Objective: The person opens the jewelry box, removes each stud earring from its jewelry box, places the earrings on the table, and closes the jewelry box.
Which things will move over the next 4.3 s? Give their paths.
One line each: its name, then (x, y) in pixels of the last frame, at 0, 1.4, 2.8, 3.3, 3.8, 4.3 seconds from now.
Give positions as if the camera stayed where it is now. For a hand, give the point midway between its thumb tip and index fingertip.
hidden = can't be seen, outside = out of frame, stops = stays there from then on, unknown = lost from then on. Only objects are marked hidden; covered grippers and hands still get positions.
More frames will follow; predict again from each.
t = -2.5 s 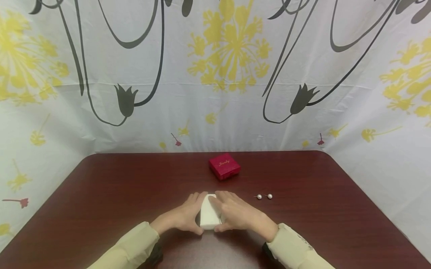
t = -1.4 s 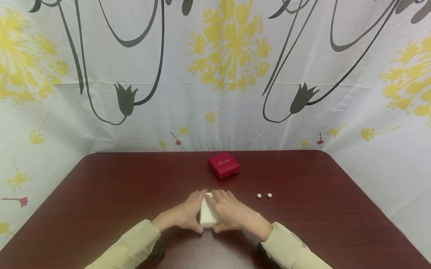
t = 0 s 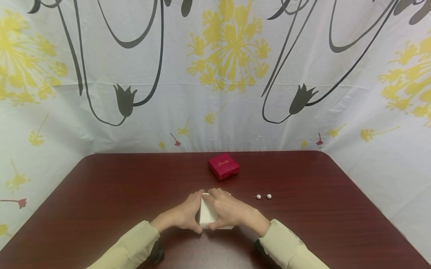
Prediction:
right hand: (209, 212) (210, 211) (221, 211) (221, 211) (223, 211) (224, 212)

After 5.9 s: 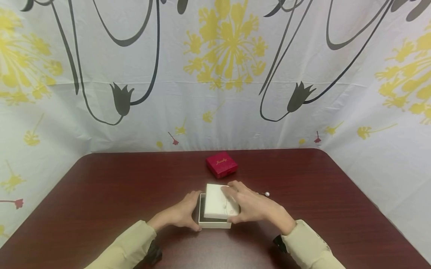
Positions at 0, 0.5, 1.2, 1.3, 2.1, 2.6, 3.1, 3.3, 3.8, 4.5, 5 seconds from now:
white jewelry box lid: (222, 201) (234, 189) (249, 174) (250, 173) (251, 170) stops
right hand: (229, 203) (242, 192) (257, 176) (258, 175) (259, 175) (258, 174) (257, 174) (256, 173) (256, 171) (244, 174) (235, 184)

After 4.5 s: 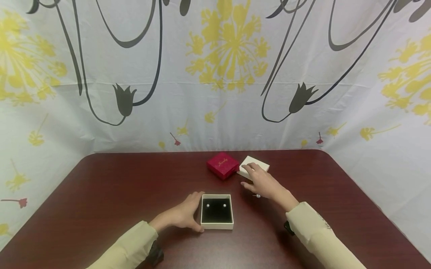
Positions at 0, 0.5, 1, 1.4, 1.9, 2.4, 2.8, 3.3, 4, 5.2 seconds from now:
right hand: (246, 174) (237, 185) (228, 196) (225, 202) (224, 207) (224, 212) (227, 209) (229, 206) (229, 207) (229, 200)

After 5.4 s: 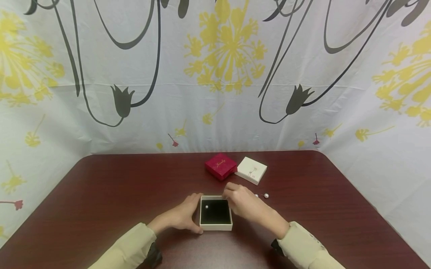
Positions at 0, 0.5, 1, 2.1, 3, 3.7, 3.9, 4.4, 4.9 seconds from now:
small stud earring: (224, 198) (234, 194) (240, 195) (257, 201) (264, 206) stops
right hand: (230, 198) (239, 197) (246, 196) (263, 202) (270, 206) (272, 206) (271, 207) (260, 201) (246, 197)

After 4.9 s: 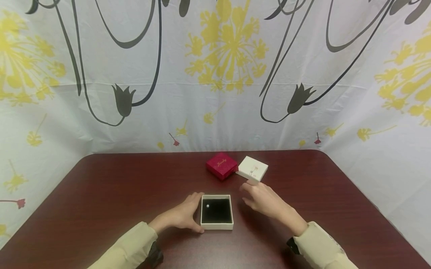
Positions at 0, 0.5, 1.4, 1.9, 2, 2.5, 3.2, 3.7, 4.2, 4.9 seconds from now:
right hand: (247, 196) (236, 194) (221, 199) (215, 204) (215, 205) (212, 210) (212, 209) stops

